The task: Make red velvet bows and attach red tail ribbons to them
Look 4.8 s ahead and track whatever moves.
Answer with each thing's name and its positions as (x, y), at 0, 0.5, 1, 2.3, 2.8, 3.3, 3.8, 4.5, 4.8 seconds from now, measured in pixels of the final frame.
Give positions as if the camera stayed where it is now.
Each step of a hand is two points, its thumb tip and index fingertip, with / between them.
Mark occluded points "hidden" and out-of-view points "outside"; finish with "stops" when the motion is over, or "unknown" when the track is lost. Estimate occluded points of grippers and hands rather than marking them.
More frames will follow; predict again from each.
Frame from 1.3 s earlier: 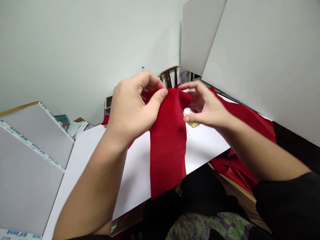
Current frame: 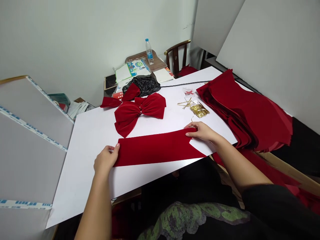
red velvet tail ribbon with notched ends: (158, 148) (158, 144) (158, 145) (155, 144) (155, 145) (155, 144) (151, 142) (169, 151) (173, 153)
left hand: (119, 146)/(114, 152) (116, 141)/(115, 142) (116, 142)/(113, 142) (107, 148)/(104, 149) (109, 148)/(106, 149) (107, 148)/(105, 150) (98, 141)/(96, 143) (163, 130)/(165, 134) (165, 129)/(165, 132)
right hand: (184, 136)/(185, 130) (192, 127)/(195, 125) (193, 128)/(198, 121) (205, 121)/(206, 122) (205, 120)/(206, 121) (205, 120)/(206, 121) (208, 119)/(209, 116) (171, 130)/(167, 133) (172, 130)/(172, 132)

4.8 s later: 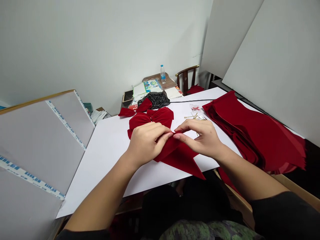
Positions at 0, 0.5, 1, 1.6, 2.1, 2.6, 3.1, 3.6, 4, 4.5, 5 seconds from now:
red velvet tail ribbon with notched ends: (175, 152) (178, 149) (173, 163) (181, 156) (177, 158) (170, 161) (162, 151) (162, 152) (163, 151) (163, 143) (163, 143)
left hand: (170, 133)/(170, 136) (164, 139)/(149, 144) (133, 124)/(146, 138) (182, 127)/(172, 126) (168, 131)/(163, 136) (124, 164)/(125, 153) (128, 152)/(123, 153) (155, 165)/(154, 161) (153, 166)/(152, 163) (152, 154)/(152, 155) (152, 156)/(152, 154)
right hand: (176, 134)/(176, 135) (193, 126)/(194, 132) (177, 135)/(179, 137) (178, 129)/(172, 120) (183, 139)/(181, 131) (209, 129)/(221, 128) (185, 132)/(190, 131) (172, 160)/(170, 155) (175, 159)/(174, 156) (174, 146)/(176, 147) (175, 146)/(176, 145)

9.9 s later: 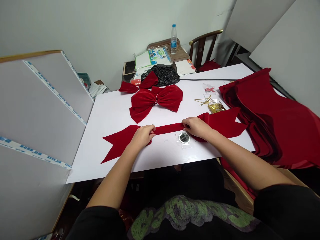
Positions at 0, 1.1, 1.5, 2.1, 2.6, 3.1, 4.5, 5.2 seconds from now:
red velvet tail ribbon with notched ends: (169, 128) (169, 129) (170, 130) (170, 129) (177, 129) (176, 128) (171, 127) (172, 127)
left hand: (154, 134)/(154, 134) (154, 134)/(153, 137) (154, 135)/(151, 138) (156, 134)/(157, 133) (174, 134)/(172, 130) (171, 129)/(171, 131) stops
right hand: (185, 129)/(187, 129) (185, 128)/(186, 130) (186, 128)/(191, 130) (185, 128)/(184, 128) (185, 127)/(184, 128) (183, 131)/(178, 125) (174, 127)/(173, 127) (175, 127)/(176, 128)

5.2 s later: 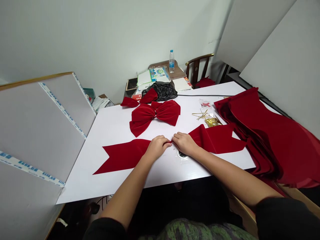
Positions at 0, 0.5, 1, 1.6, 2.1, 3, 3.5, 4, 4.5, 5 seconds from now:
red velvet tail ribbon with notched ends: (171, 141) (196, 150) (210, 148) (169, 147) (170, 137) (174, 140) (173, 139) (174, 137) (185, 98) (179, 63)
red velvet bow: (155, 114) (154, 114) (147, 120) (159, 122) (170, 132) (175, 133) (174, 133) (175, 125) (197, 21) outside
left hand: (170, 143)/(170, 143) (155, 116)/(156, 116) (146, 123)/(150, 118) (157, 127)/(162, 118) (166, 134)/(171, 133) (170, 137)/(178, 135) (170, 136)/(173, 137) (171, 132)/(175, 134) (158, 148)/(145, 133) (151, 133)/(150, 130)
right hand: (174, 141)/(175, 142) (204, 149)/(196, 149) (214, 147)/(207, 148) (173, 144)/(168, 148) (176, 136)/(172, 136) (176, 138)/(175, 135) (177, 136)/(175, 135) (178, 128)/(170, 124) (205, 33)/(202, 32) outside

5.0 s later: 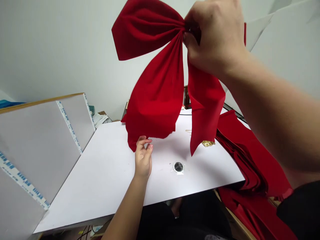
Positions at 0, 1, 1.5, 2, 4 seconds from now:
red velvet tail ribbon with notched ends: (173, 93) (176, 93) (177, 100) (182, 105) hidden
red velvet bow: (186, 27) hidden hidden (172, 35) hidden
left hand: (151, 144)/(150, 142) (161, 145)/(161, 141) (172, 146)/(176, 141) (180, 145)/(177, 148) (198, 151)/(202, 150)

